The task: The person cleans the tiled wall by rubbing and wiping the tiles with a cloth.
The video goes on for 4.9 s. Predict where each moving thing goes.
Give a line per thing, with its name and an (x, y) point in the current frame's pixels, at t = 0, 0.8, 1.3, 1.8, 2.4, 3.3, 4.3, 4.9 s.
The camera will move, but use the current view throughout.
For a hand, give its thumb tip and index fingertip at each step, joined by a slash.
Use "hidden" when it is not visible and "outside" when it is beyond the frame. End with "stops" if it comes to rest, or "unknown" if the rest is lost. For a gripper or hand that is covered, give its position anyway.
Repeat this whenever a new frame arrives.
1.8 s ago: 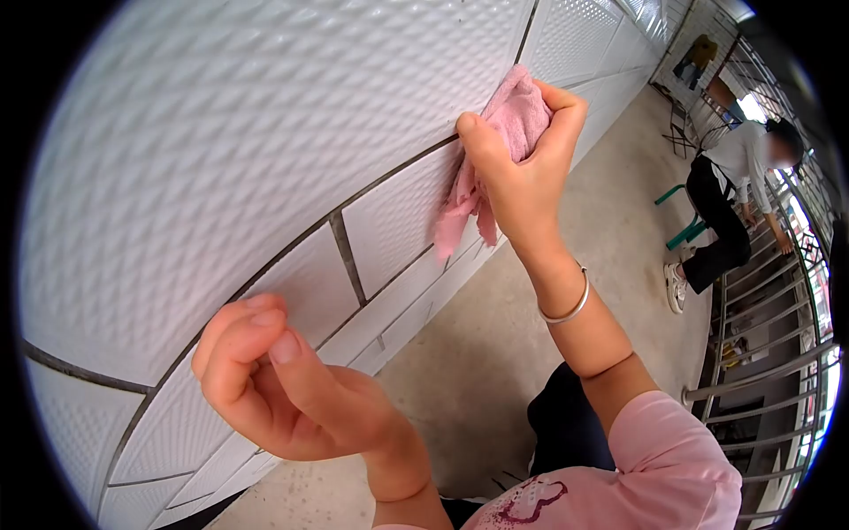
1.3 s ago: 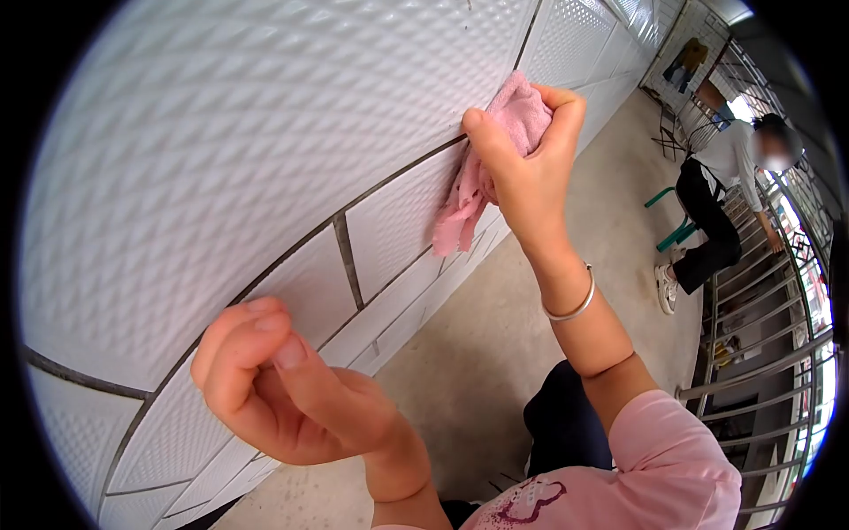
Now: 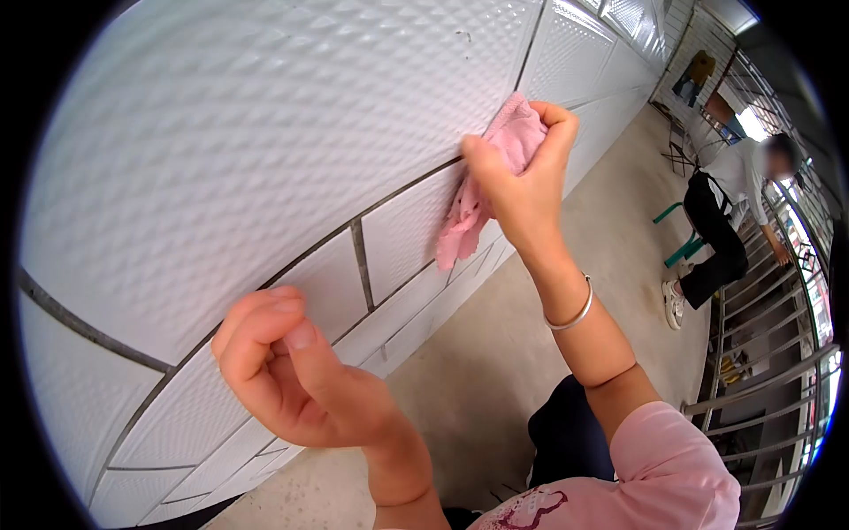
pink cloth: (497, 162) (514, 209) (503, 228) (480, 267) (506, 232) (512, 203) (467, 179) (457, 214)
left hand: (286, 330)/(288, 304) (368, 345)/(362, 350) (351, 353)/(348, 349) (318, 368)/(316, 355) (386, 373)/(386, 371) (405, 385)/(424, 384) (412, 447)/(417, 450) (389, 480)/(403, 468)
right hand: (462, 139)/(520, 108) (513, 175)/(528, 156) (491, 204)/(508, 169) (469, 233)/(485, 198) (493, 211)/(502, 183) (499, 210)/(504, 176) (456, 175)/(463, 171) (447, 188)/(451, 183)

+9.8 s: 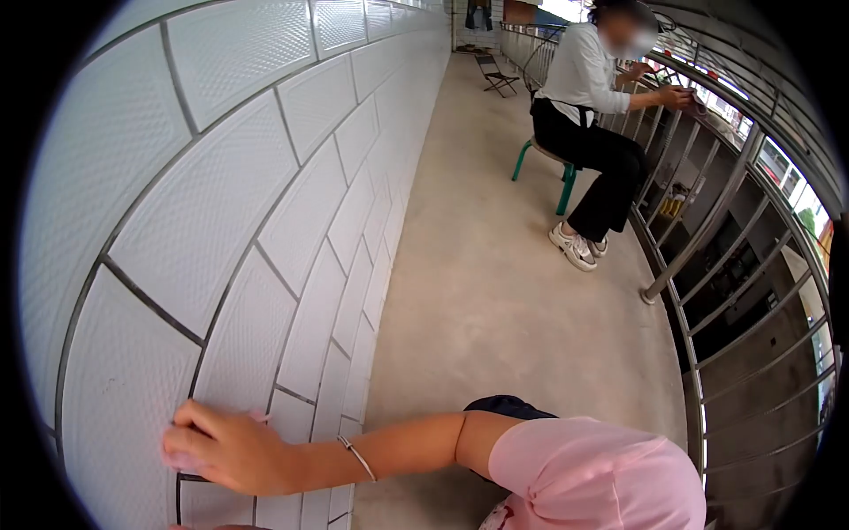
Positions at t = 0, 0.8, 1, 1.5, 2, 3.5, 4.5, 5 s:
pink cloth: (186, 453) (124, 342) (119, 444) (122, 307) (169, 488) (148, 408) hidden hidden
right hand: (183, 462)/(173, 451) (108, 337)/(90, 319) unknown

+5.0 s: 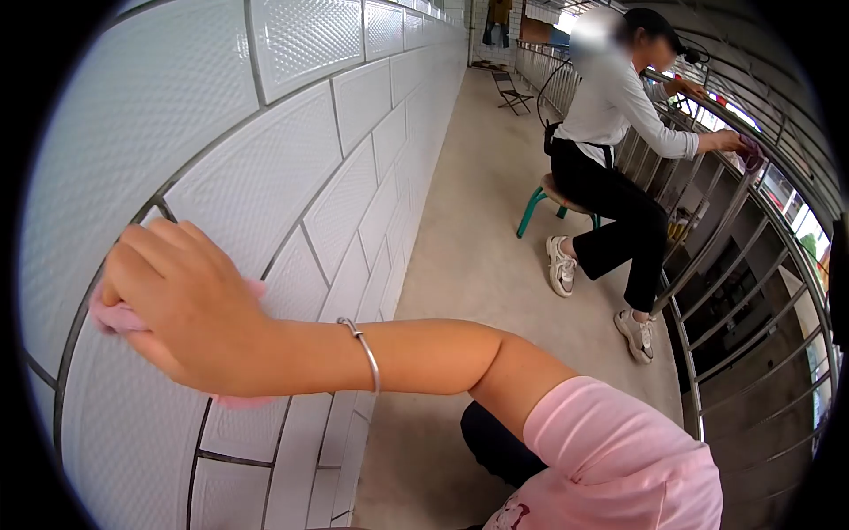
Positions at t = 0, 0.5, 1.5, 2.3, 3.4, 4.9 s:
pink cloth: hidden (163, 348) (225, 365) (273, 419) (217, 386) (184, 438)

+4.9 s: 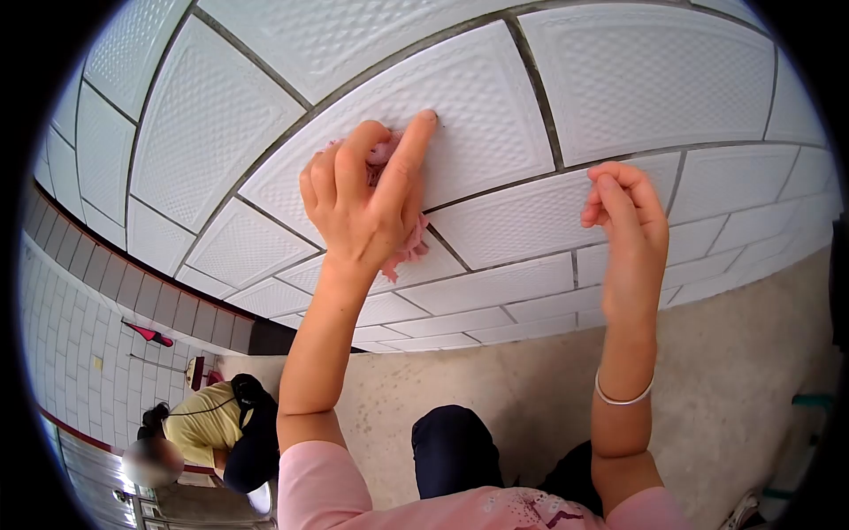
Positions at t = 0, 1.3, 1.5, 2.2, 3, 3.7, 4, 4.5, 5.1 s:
pink cloth: (395, 196) (403, 189) (397, 201) (384, 181) (379, 186) (385, 176) (397, 166) (440, 207) (441, 212)
left hand: (393, 160)/(422, 128) (410, 134)/(428, 124) (401, 142)/(417, 134) (385, 143)/(412, 121) (388, 157)/(413, 125) (395, 147)/(419, 120) (408, 141)/(435, 118) (467, 208)/(498, 189) (451, 197)/(481, 182)
right hand: (609, 177)/(592, 175) (572, 177)/(561, 174) (577, 177)/(568, 177) stops

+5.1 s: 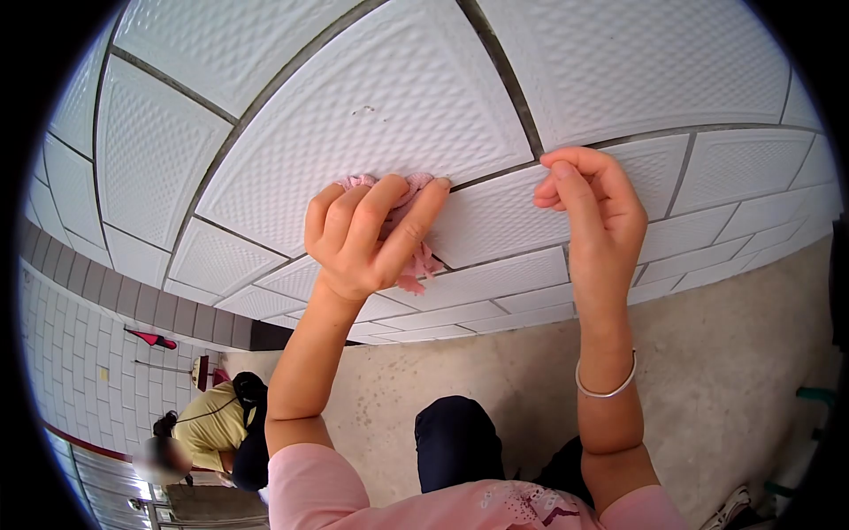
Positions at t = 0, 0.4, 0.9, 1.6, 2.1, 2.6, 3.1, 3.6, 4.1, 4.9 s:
pink cloth: (398, 219) (399, 217) (382, 225) (382, 91) (416, 96) (369, 65) (548, 264) (480, 101) (493, 103) (483, 76)
left hand: (411, 199)/(443, 180) (410, 199)/(443, 181) (397, 207)/(423, 185) (401, 97)/(416, 43) (436, 85)/(463, 33) (386, 38)/outside (521, 258)/(504, 179) (290, 239)/(241, 241) (287, 238)/(246, 244) (289, 242)/(253, 242)
right hand: (562, 165)/(550, 163) (565, 163)/(550, 161) (569, 167)/(550, 161) (579, 169)/(561, 166) (628, 161)/(605, 159) (628, 163)/(611, 161) (526, 208)/(528, 133) (470, 56)/(447, 37) (500, 65)/(461, 41) (485, 59)/(450, 29)

